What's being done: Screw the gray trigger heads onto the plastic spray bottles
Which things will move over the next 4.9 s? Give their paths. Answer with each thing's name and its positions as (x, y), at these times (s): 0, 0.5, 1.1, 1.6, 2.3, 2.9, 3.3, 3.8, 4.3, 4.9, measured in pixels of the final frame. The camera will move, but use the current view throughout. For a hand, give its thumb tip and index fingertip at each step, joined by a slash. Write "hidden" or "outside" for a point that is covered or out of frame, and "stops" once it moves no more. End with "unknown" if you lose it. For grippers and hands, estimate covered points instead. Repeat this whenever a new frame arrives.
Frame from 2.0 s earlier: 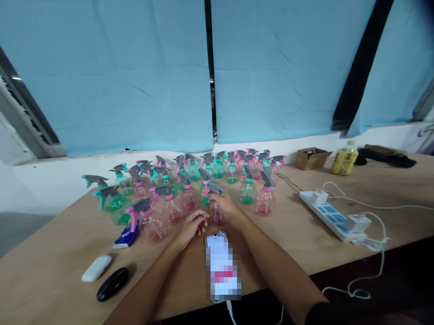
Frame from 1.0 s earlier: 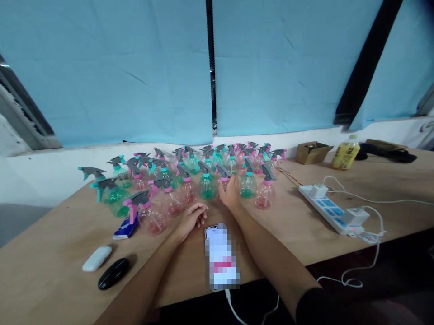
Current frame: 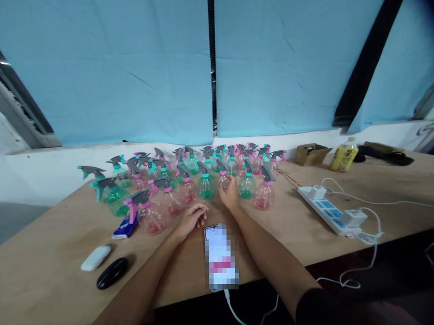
green spray bottle with gray trigger: (248, 184) (248, 184) (248, 184) (248, 181) (239, 180) (220, 200) (217, 204) stops
right hand: (223, 187)/(228, 176) (223, 189)/(226, 175) (233, 182)/(237, 167) (236, 181)/(245, 166) (235, 180)/(243, 167) (217, 187)/(215, 179) (209, 192)/(204, 187) stops

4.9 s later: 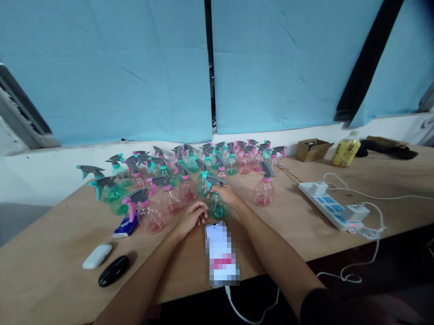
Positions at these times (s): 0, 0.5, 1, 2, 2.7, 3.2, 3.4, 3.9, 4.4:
green spray bottle with gray trigger: (217, 201) (217, 202) (223, 196) (238, 180) stops
pink spray bottle with gray trigger: (264, 189) (264, 189) (264, 189) (264, 189) (264, 189) (263, 187) (250, 189) (225, 197) (221, 198)
right hand: (211, 190)/(204, 187) (210, 190)/(204, 185) (218, 183)/(215, 185) (237, 177)/(245, 167) (244, 171)/(260, 159) (254, 170)/(267, 162) (245, 172)/(252, 166) (217, 181)/(218, 173) (216, 179)/(218, 182)

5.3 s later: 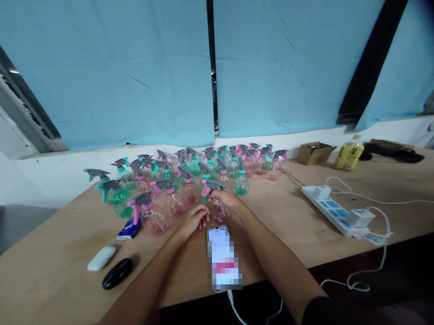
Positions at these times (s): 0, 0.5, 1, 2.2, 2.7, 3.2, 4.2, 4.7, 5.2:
pink spray bottle with gray trigger: (218, 205) (217, 205) (218, 205) (227, 204) (241, 201) (259, 194) (262, 190) stops
pink spray bottle with gray trigger: (153, 217) (153, 217) (153, 217) (153, 217) (152, 218) (159, 225) (206, 208) (211, 202) (215, 204)
left hand: (208, 209)/(208, 215) (208, 209)/(207, 215) (208, 210)/(208, 215) (188, 205)/(185, 200) (134, 196)/(111, 189) (140, 196)/(142, 195) (199, 204)/(191, 185) unknown
right hand: (212, 195)/(211, 197) (212, 195)/(210, 197) (213, 195)/(211, 196) (219, 192)/(218, 193) (236, 190)/(236, 191) (256, 186)/(257, 177) (226, 198)/(227, 183) (202, 195)/(198, 193) (206, 193)/(203, 192)

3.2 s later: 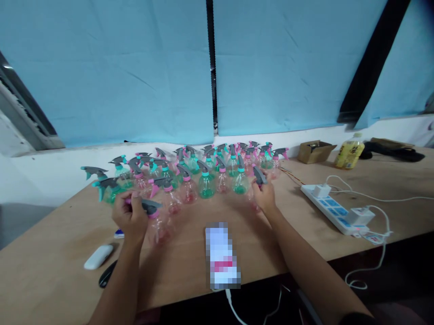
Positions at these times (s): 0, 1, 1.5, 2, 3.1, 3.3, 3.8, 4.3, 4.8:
pink spray bottle with gray trigger: (156, 224) (204, 207) (209, 201) (214, 203) (214, 204) (214, 204) (214, 204) (213, 203) (211, 202)
left hand: (136, 195)/(139, 194) (197, 202)/(190, 184) unknown
right hand: (255, 184)/(256, 176) (224, 197)/(226, 182) (200, 194)/(196, 191) (204, 192)/(201, 191) (208, 193)/(203, 195) (208, 194)/(205, 197) (208, 194)/(203, 195) unknown

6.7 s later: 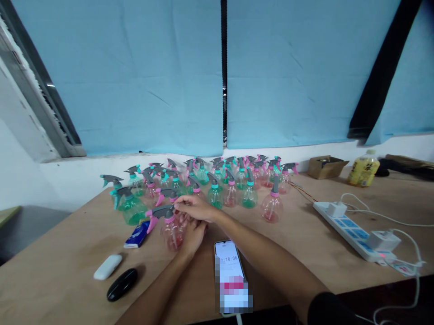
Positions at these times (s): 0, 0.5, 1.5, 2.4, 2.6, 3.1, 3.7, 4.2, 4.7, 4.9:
pink spray bottle with gray trigger: (171, 197) (176, 198) (213, 196) (225, 211) (225, 211) (225, 214) (225, 214) (224, 214) (222, 214) (217, 211)
right hand: (173, 206)/(174, 210) (178, 193)/(178, 186) (208, 181)/(210, 179) (219, 201)/(212, 198) (219, 201)/(213, 200) (218, 203)/(213, 204) (219, 204)/(213, 204) (219, 203)/(213, 204) (215, 202)/(210, 201) (212, 200)/(208, 193)

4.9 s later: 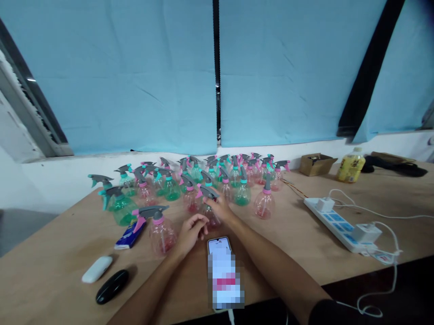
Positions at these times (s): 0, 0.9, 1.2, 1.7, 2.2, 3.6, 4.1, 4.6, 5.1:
pink spray bottle with gray trigger: (210, 209) (190, 210) (185, 211) (174, 210) stops
pink spray bottle with gray trigger: (191, 197) (191, 197) (191, 197) (191, 197) (189, 193) (207, 206) (213, 208) stops
left hand: (206, 220)/(207, 224) (210, 226)/(209, 236) (206, 223)/(207, 227) (201, 221)/(198, 215) (202, 220)/(199, 213) (202, 218)/(203, 219) stops
right hand: (204, 199)/(201, 192) (190, 211)/(189, 201) (190, 212)/(188, 201) (190, 200)/(185, 193) (192, 201)/(186, 196) (202, 199)/(207, 203) (210, 195)/(213, 189) (208, 198)/(205, 193) (208, 202)/(204, 202)

